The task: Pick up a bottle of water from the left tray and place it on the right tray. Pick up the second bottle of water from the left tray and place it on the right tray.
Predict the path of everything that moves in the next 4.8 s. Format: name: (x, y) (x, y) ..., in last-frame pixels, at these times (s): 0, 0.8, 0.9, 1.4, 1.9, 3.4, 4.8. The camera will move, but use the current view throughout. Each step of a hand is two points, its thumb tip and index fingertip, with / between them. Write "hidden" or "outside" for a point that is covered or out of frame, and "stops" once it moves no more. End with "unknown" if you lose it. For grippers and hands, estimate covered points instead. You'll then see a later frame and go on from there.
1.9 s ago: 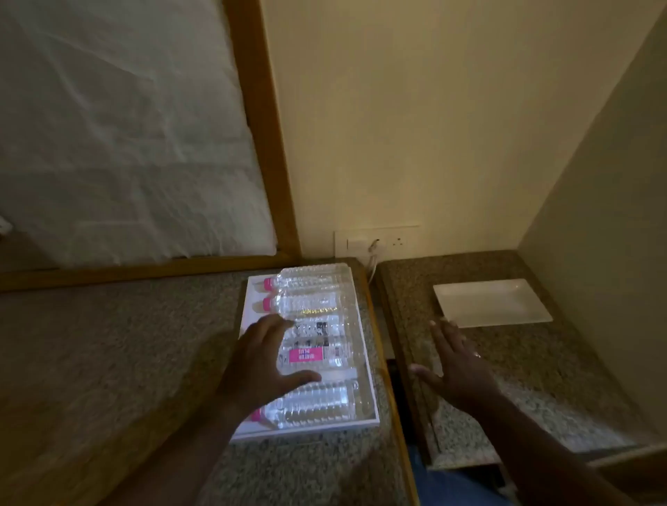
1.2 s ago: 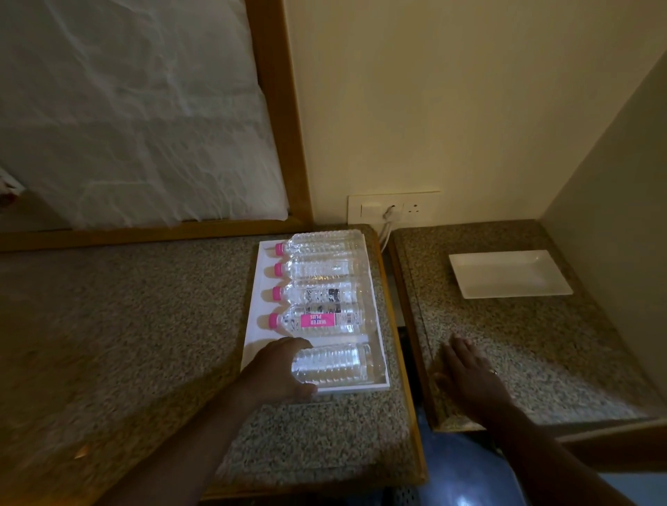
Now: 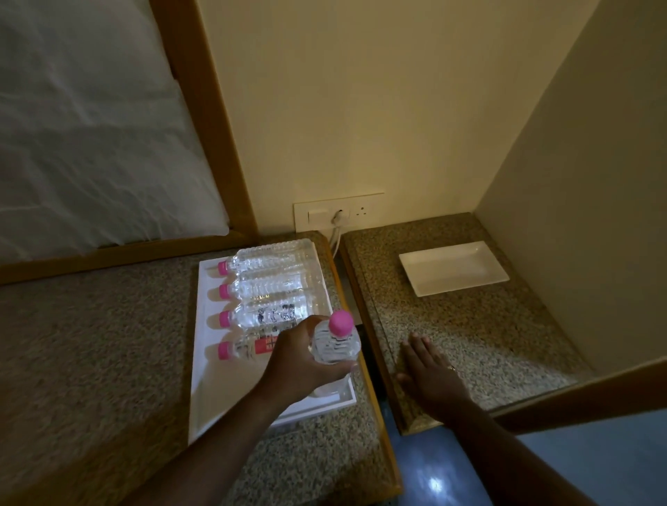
clear water bottle with pink cap: (336, 351) (494, 225) (504, 229) (498, 240) stops
clear water bottle with pink cap: (261, 343) (261, 343) (261, 343) (261, 343) (261, 343) (283, 349) (324, 311)
left hand: (357, 369)/(341, 328) (513, 232)/(489, 208) (521, 235)/(499, 210) (515, 249)/(492, 225) (491, 261)/(460, 228) (271, 373)/(255, 330) (344, 319)/(318, 284)
right hand: (398, 372)/(408, 338) (481, 336)/(485, 308) (485, 337)/(487, 307) (485, 336)/(490, 306) (480, 335)/(483, 308) (410, 359)/(415, 333) (410, 362)/(414, 334)

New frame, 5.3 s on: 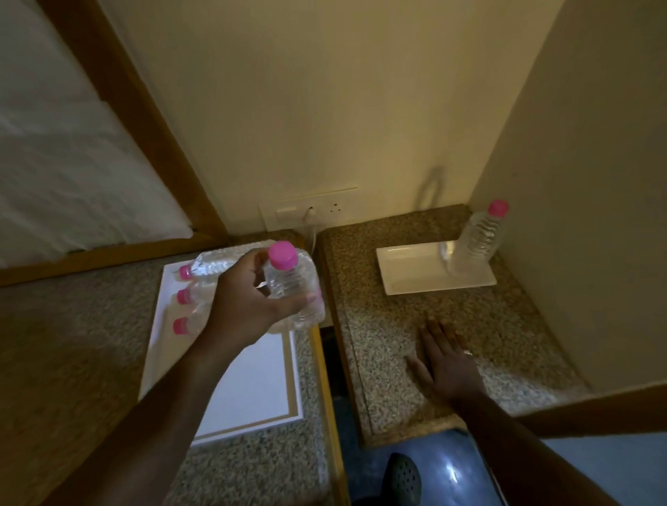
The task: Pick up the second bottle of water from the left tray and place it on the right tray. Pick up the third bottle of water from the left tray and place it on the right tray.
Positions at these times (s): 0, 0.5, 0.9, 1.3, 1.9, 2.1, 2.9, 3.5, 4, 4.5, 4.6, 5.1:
clear water bottle with pink cap: (293, 287) (444, 239) (453, 241) stops
clear water bottle with pink cap: (200, 322) (200, 322) (200, 322) (200, 322) (200, 322) (200, 322) (246, 329) (242, 340) (246, 317) (263, 301) (264, 301) (327, 272)
left hand: (314, 296)/(292, 252) (460, 254)/(444, 220) (472, 252)/(454, 221) (470, 251)/(451, 219) (376, 284)/(354, 258) (307, 323)/(291, 299) (228, 350)/(226, 313) (212, 375)/(208, 329) (224, 336)/(217, 287) (269, 308)/(252, 272) (270, 304)/(254, 271) (342, 277)/(325, 243)
right hand: (410, 355)/(423, 332) (436, 346)/(445, 319) (436, 347)/(445, 321) (437, 346)/(447, 319) (392, 351)/(396, 328) (362, 361)/(367, 337) (348, 362)/(362, 343) (346, 364)/(360, 342) (349, 364)/(360, 340) (350, 363)/(361, 341) (350, 364)/(360, 342) (383, 358)/(396, 329)

